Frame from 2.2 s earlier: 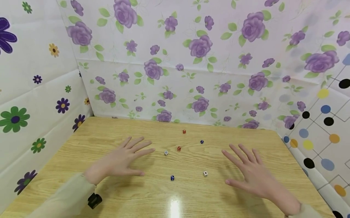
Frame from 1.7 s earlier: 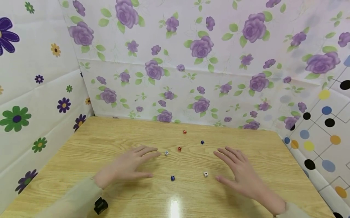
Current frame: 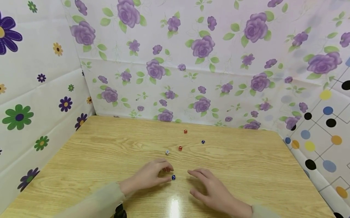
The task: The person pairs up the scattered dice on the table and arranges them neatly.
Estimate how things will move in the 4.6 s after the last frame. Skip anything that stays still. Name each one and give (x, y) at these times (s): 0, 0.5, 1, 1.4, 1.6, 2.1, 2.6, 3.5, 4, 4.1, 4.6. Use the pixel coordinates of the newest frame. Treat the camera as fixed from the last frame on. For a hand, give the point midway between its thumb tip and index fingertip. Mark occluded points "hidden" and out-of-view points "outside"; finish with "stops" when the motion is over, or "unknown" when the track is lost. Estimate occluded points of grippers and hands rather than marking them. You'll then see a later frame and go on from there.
blue die: (173, 177) (173, 177) (174, 177) (176, 180) (178, 182) (180, 183) stops
left hand: (170, 173) (171, 176) (171, 177) (174, 179) (175, 180) (177, 182) stops
right hand: (187, 179) (184, 179) (183, 181) (184, 180) (184, 181) (182, 182) stops

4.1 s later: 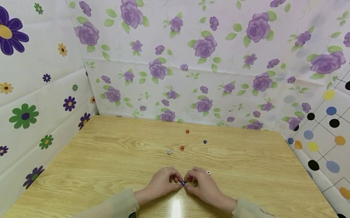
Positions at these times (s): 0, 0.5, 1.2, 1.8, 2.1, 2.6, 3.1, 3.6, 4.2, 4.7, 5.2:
blue die: (205, 142) (205, 142) (205, 142) (205, 142) (205, 142) (205, 142) (205, 142) (205, 142) (206, 145) (199, 153) (194, 162)
right hand: (182, 183) (182, 182) (186, 171) (200, 138) (202, 137) (203, 140) (203, 141) (203, 142) (203, 145) (197, 153) (193, 163)

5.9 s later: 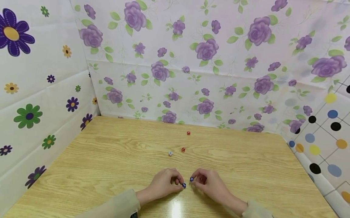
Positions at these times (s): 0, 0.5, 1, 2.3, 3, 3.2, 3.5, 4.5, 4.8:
blue die: (192, 179) (190, 184) (190, 187) stops
right hand: (190, 179) (188, 185) (188, 186) (187, 187) (187, 186) (187, 186) (187, 186) (195, 173) (202, 170)

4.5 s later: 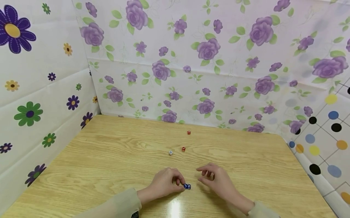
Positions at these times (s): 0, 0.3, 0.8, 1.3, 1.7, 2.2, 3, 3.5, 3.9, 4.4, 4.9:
white die: hidden hidden (210, 174) (209, 176) (202, 176) (193, 177) (190, 176) stops
right hand: (195, 172) (202, 170) (206, 174) (205, 175) (199, 177) (191, 177) (187, 176) stops

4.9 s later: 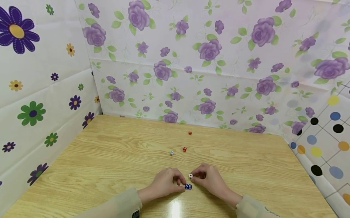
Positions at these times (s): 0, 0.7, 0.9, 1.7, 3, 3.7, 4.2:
white die: (172, 153) (172, 153) (172, 153) (172, 153) (173, 156) (178, 164) (180, 169)
left hand: (183, 185) (177, 175) (174, 162) (171, 152) (171, 156) (176, 163) (177, 169)

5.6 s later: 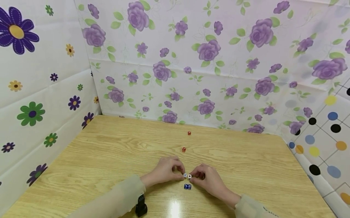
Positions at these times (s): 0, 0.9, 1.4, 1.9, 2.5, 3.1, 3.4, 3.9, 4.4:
left hand: (182, 175) (183, 175) (183, 175) (183, 175) (183, 176) (183, 176) (183, 176) (182, 174) (179, 153)

